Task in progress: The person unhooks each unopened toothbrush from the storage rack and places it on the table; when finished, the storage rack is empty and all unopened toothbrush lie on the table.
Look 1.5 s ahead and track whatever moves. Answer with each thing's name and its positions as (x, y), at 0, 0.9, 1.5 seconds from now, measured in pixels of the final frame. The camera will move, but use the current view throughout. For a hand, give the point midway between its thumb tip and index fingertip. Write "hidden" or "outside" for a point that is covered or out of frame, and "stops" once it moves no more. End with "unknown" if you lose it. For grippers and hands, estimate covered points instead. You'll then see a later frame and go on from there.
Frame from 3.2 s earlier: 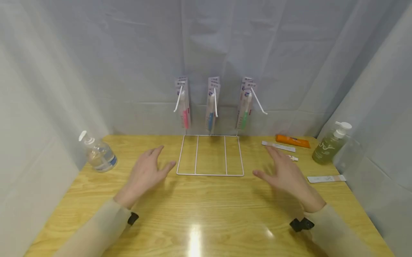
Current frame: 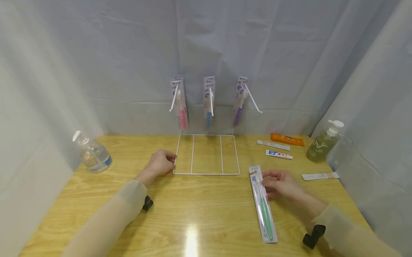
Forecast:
packaged green toothbrush: (263, 204) (262, 213) (263, 213)
right hand: (252, 178) (255, 183) (244, 108)

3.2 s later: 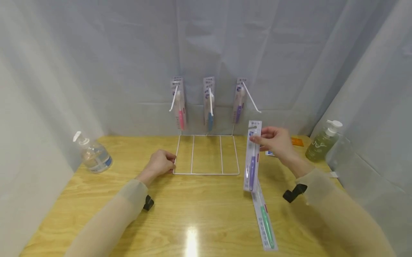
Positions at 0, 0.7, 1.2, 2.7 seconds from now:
packaged purple toothbrush: (252, 156) (246, 212) stops
right hand: (246, 137) (232, 185) (236, 184) (238, 96)

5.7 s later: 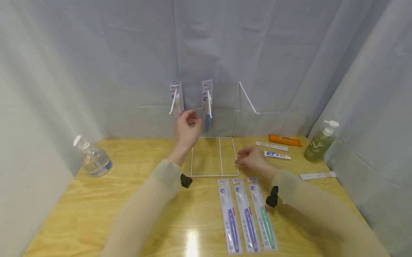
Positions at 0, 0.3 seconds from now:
left hand: (194, 117) (200, 111)

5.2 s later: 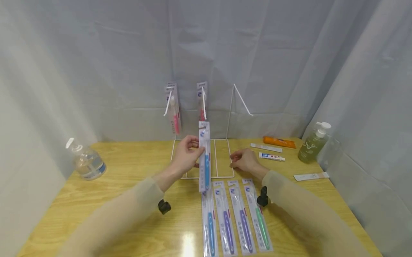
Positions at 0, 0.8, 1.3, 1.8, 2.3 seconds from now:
packaged blue toothbrush: (205, 156) (193, 218) stops
left hand: (198, 145) (187, 197) (180, 187) (192, 125) (192, 100)

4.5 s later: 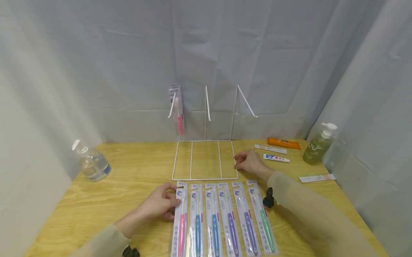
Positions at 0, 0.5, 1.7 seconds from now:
left hand: (176, 194) (170, 185) (169, 109)

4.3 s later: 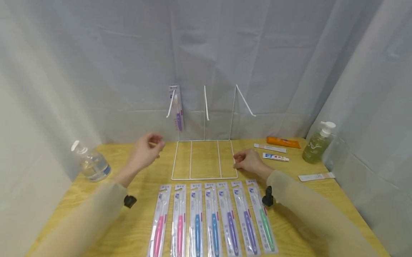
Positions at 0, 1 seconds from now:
left hand: (160, 141) (174, 110)

